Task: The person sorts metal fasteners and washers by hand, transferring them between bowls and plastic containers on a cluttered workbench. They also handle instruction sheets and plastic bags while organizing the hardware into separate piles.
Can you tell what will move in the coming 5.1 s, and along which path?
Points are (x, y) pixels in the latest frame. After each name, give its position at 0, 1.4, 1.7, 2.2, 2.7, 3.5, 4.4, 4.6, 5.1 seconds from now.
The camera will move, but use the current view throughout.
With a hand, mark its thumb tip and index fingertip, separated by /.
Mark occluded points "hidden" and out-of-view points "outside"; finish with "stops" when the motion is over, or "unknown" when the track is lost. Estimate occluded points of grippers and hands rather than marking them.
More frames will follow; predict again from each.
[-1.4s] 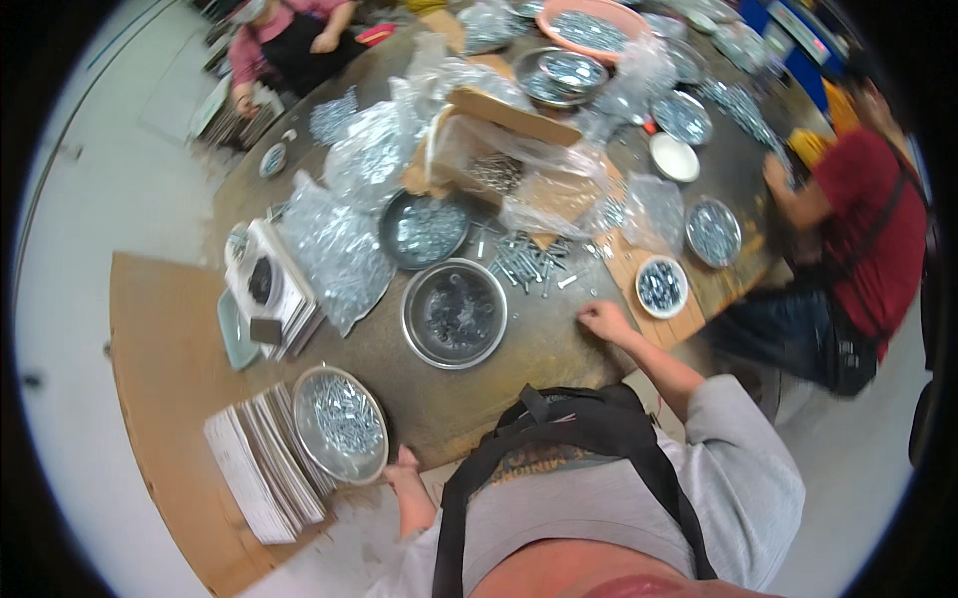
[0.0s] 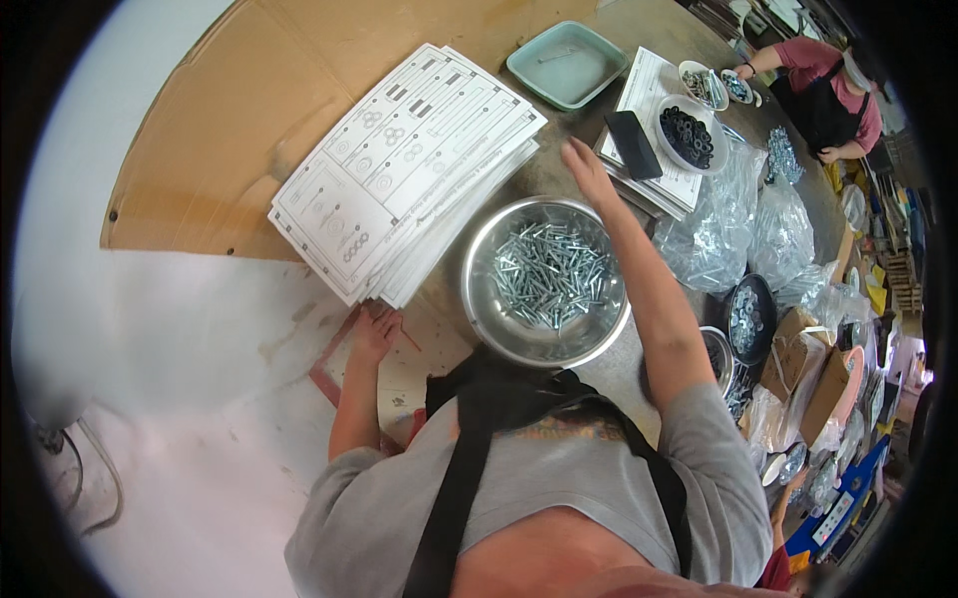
thick stack of instruction sheets: (404, 167) (395, 216) (407, 205) (492, 131) (737, 179) (791, 211) (740, 66) stops
single long silver bolt: (569, 54) (569, 54) (569, 54) (569, 54) (569, 54) (569, 54) (569, 54) (562, 56) (558, 96)
left hand: (370, 303)/(385, 302) (436, 226)/(449, 230) (462, 204)/(475, 211) (527, 145)/(539, 156) (692, 129)/(695, 143) (741, 143)/(736, 155) (589, 64)/(583, 67) (554, 64)/(544, 59) (550, 71)/(537, 74)
right hand: (563, 154)/(571, 144) (498, 187)/(501, 212) (501, 194)/(498, 217) (661, 199)/(627, 198) (823, 301)/(807, 279) (828, 322)/(811, 314) (816, 350)/(809, 329) (764, 363)/(752, 344) (706, 347)/(691, 331)

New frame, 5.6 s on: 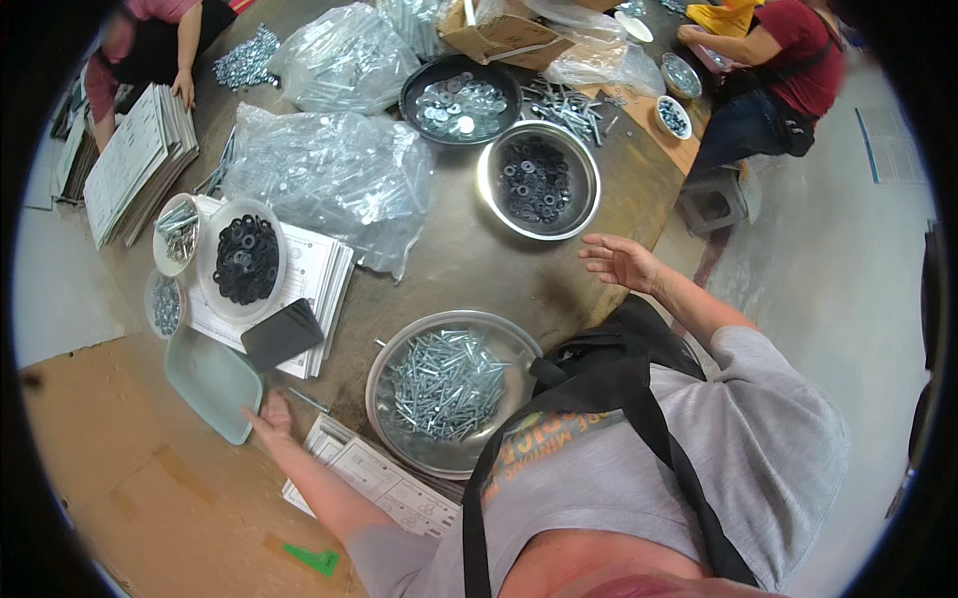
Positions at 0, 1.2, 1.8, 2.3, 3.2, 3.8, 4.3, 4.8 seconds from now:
light teal plastic tray: (213, 384) (484, 295) (614, 264) (618, 218) stops
bunch of long silver bolts: (567, 109) (567, 109) (545, 122) (536, 129) (568, 145) (614, 203) stops
left hand: (248, 401)/(267, 395) (530, 412)/(517, 402) (630, 334)/(618, 331) (618, 271)/(602, 275) (604, 192)/(598, 192) (535, 138)/(525, 129) (577, 120)/(566, 114) (607, 179)/(594, 187)
right hand: (604, 239)/(584, 239) (586, 146)/(581, 110) (555, 138)/(527, 98) (556, 136)/(521, 104) (602, 142)/(580, 124) (605, 125)/(593, 96) (582, 123)/(575, 122) (632, 145)/(627, 140)

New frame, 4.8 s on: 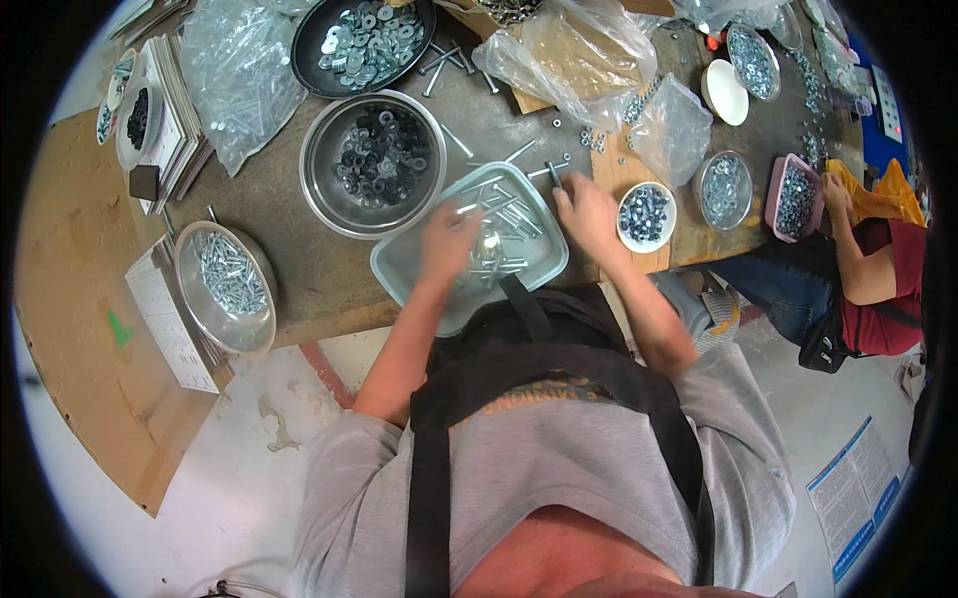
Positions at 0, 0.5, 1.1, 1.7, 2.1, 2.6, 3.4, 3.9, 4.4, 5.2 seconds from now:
steel bowl of black washers: (373, 164) (374, 163) (313, 191) (294, 204) stops
bunch of long silver bolts: (498, 232) (498, 232) (498, 232) (498, 232) (498, 232) (498, 232) (478, 230) (483, 222) (488, 229) (492, 238)
clear plastic box liner bag: (572, 57) (572, 57) (572, 57) (572, 57) (572, 57) (572, 57) (572, 57) (522, 0) (582, 24) (582, 24)
left hand: (466, 210)/(462, 205) (375, 218)/(392, 230) (291, 245)/(298, 247) (464, 150)/(432, 142) (440, 140)/(432, 134) (430, 145)/(434, 119) (418, 294)/(403, 284) (425, 283)/(421, 272) (426, 284)/(423, 285) (430, 288)/(430, 291)
right hand: (554, 200)/(559, 190) (557, 174)/(556, 162) (440, 95)/(456, 42) (481, 115)/(477, 114) (530, 165)/(514, 139) (501, 135)/(493, 125) (542, 223)/(545, 204) (562, 26)/outside (545, 75)/(550, 51) (499, 78)/(505, 60)

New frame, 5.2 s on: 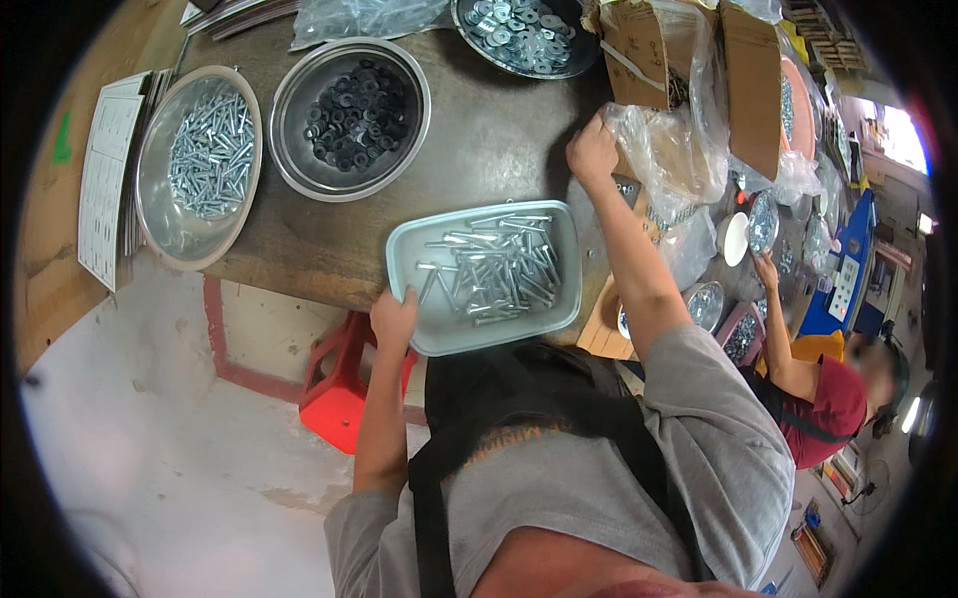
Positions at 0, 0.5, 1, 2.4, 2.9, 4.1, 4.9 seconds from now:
light teal plastic tray: (484, 277) (481, 274) (481, 270) outside outside outside outside
bunch of long silver bolts: (495, 269) (498, 264) (494, 265) outside outside outside outside
left hand: (412, 290)/(404, 293) (409, 287)/(400, 288) (410, 283)/(402, 288) outside outside outside outside
right hand: (582, 136)/(595, 125) (578, 149)/(579, 142) (666, 126)/(682, 111) outside outside outside outside

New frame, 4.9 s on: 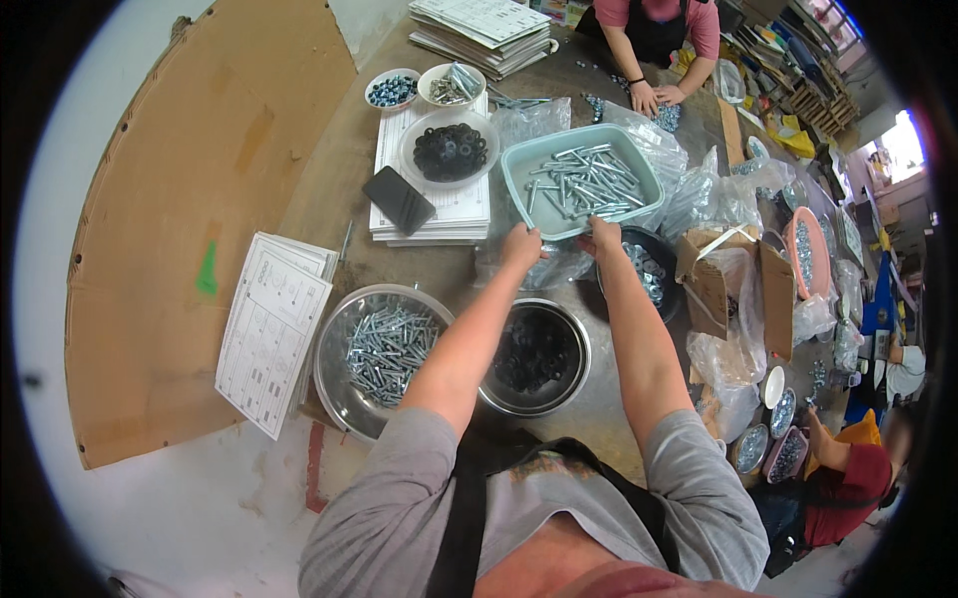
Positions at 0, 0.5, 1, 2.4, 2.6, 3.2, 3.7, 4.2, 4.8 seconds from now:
left hand: (536, 230)/(533, 233) (535, 232)/(535, 234) (527, 209)/(515, 233) (483, 123)/(466, 107) (457, 100)/(456, 88) (453, 88)/(465, 82) (446, 76)/(448, 69) (575, 191)/(580, 176) (494, 275)/(496, 273)

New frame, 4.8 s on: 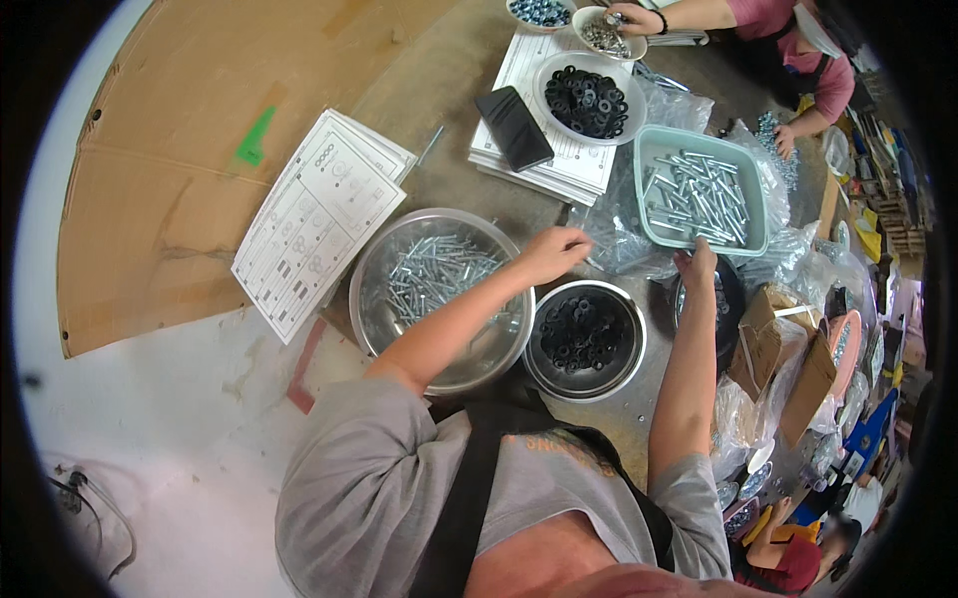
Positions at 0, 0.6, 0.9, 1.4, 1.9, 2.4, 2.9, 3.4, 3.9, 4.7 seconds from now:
light teal plastic tray: (700, 191) (697, 190) (696, 190) (698, 187) (692, 193) (684, 192) (688, 212) (686, 198) (688, 200) (662, 154)
clear plastic bowl of black washers: (588, 99) (588, 99) (588, 99) (588, 99) (588, 99) (588, 99) (588, 99) (661, 161) (664, 153) (632, 139)
small white bowl of screws: (609, 34) (609, 34) (609, 34) (609, 34) (609, 34) (609, 34) (726, 181) (727, 183) (719, 174) (701, 163)
bunch of long silver bolts: (699, 197) (701, 196) (700, 195) (697, 194) (687, 201) (684, 204) (678, 221) (678, 224) (684, 217) (642, 188)
left hand: (587, 249)/(587, 246) (599, 249)/(600, 247) (599, 251)/(599, 249) (483, 387)/(480, 397) (486, 339)/(491, 342) (641, 210)/(628, 210) (628, 202)/(625, 197) (636, 200)/(630, 190) (640, 198)/(638, 182) (615, 190)/(613, 170)
right hand: (697, 235)/(691, 237) (688, 230)/(681, 230) (684, 224)/(678, 223) (673, 247)/(662, 248) (692, 217)/(684, 226) (745, 219)/(756, 226) (732, 203)/(727, 202) (732, 206)/(728, 203) (742, 231)/(742, 237) (722, 198)/(719, 198)

